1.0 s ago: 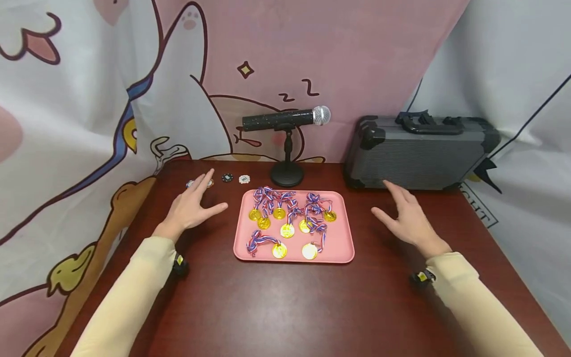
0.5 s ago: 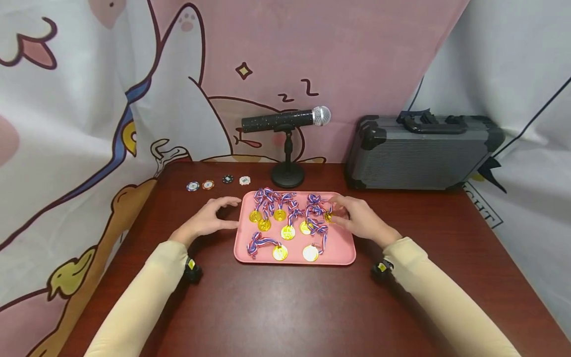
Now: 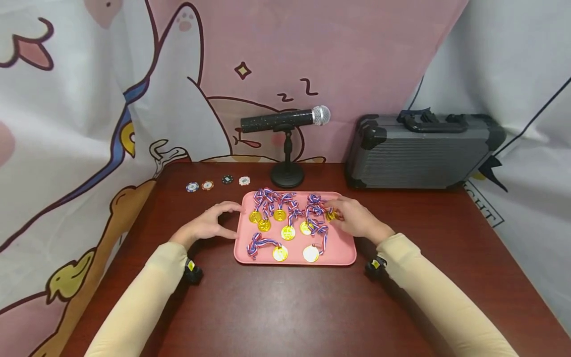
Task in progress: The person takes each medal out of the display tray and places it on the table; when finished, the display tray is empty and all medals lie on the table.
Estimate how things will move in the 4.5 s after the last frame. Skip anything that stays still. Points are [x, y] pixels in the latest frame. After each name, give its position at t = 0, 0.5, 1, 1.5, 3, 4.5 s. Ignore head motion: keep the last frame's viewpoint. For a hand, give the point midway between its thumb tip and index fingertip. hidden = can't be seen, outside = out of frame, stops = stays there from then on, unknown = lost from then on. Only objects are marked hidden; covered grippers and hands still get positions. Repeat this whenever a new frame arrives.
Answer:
gold medal with striped ribbon: [331, 215] [337, 212] [362, 187] [355, 211] stops
gold medal with striped ribbon: [311, 254] [311, 254] [311, 254] [311, 254] [310, 253] [336, 220]
right hand: [333, 215] [341, 210] [368, 184] [363, 207] [315, 254] [343, 216]

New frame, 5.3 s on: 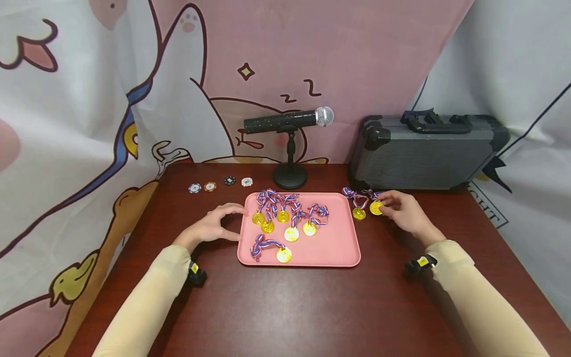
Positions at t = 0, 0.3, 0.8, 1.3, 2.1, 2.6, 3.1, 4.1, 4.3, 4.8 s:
gold medal with striped ribbon: [310, 229] [310, 229] [310, 229] [310, 229] [309, 226] [312, 232] [320, 228] [406, 187] [413, 184] [396, 210]
right hand: [386, 204] [383, 210] [384, 206] [348, 214] [312, 229] [315, 233] [326, 227] [419, 183] [426, 181] [407, 206]

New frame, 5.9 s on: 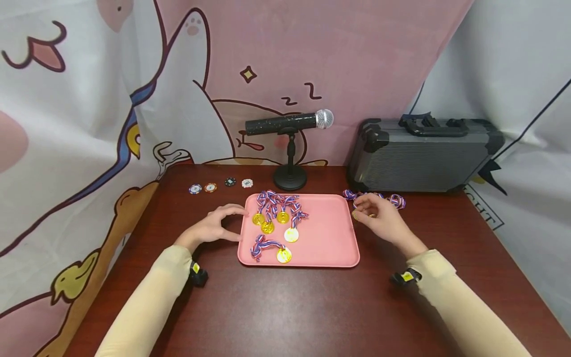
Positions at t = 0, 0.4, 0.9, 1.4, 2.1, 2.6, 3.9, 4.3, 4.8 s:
gold medal with striped ribbon: [291, 235] [291, 235] [291, 234] [304, 227] [389, 193] [419, 201] [406, 216] stops
right hand: [361, 210] [309, 228] [295, 231] [307, 223] [396, 190] [427, 197] [404, 200] [346, 216] [294, 246]

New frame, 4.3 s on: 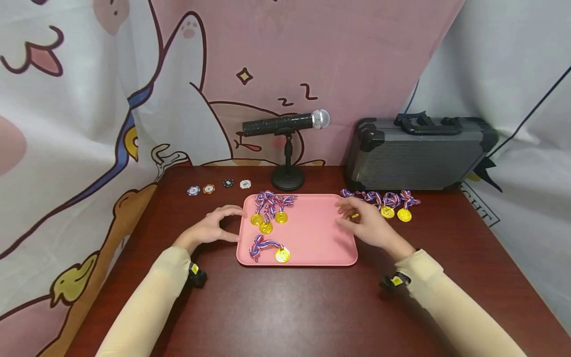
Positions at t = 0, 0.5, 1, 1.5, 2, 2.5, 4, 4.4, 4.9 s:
gold medal with striped ribbon: [283, 256] [283, 256] [282, 255] [303, 251] [356, 220] [371, 231] hidden [364, 240] [364, 240]
right hand: [343, 215] [292, 245] [284, 252] [304, 245] [360, 214] [375, 227] [299, 214] [288, 214] [286, 218]

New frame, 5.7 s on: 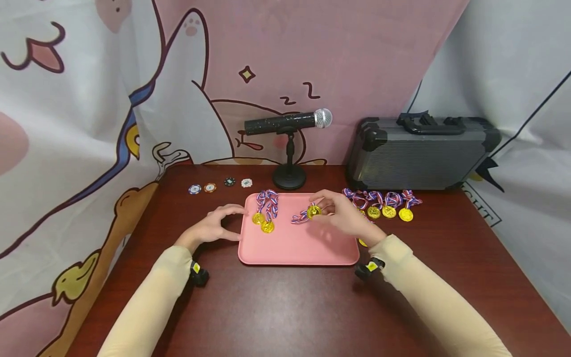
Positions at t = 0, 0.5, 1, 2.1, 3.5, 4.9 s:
gold medal with striped ribbon: [313, 212] [367, 206] [399, 209] [383, 236] stops
gold medal with striped ribbon: [268, 227] [268, 227] [268, 227] [268, 227] [268, 227] [294, 230]
right hand: [317, 211] [371, 204] [403, 208] [388, 236] [279, 221] [297, 223]

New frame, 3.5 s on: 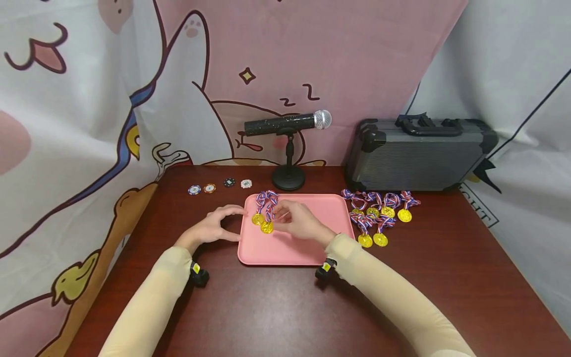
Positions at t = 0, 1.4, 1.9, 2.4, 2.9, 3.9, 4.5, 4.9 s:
gold medal with striped ribbon: [267, 227] [293, 230] [348, 214] [401, 213] [402, 234] [398, 241] stops
right hand: [279, 221] [297, 224] [354, 209] [409, 206] [409, 229] [403, 222] [328, 208] [289, 211]

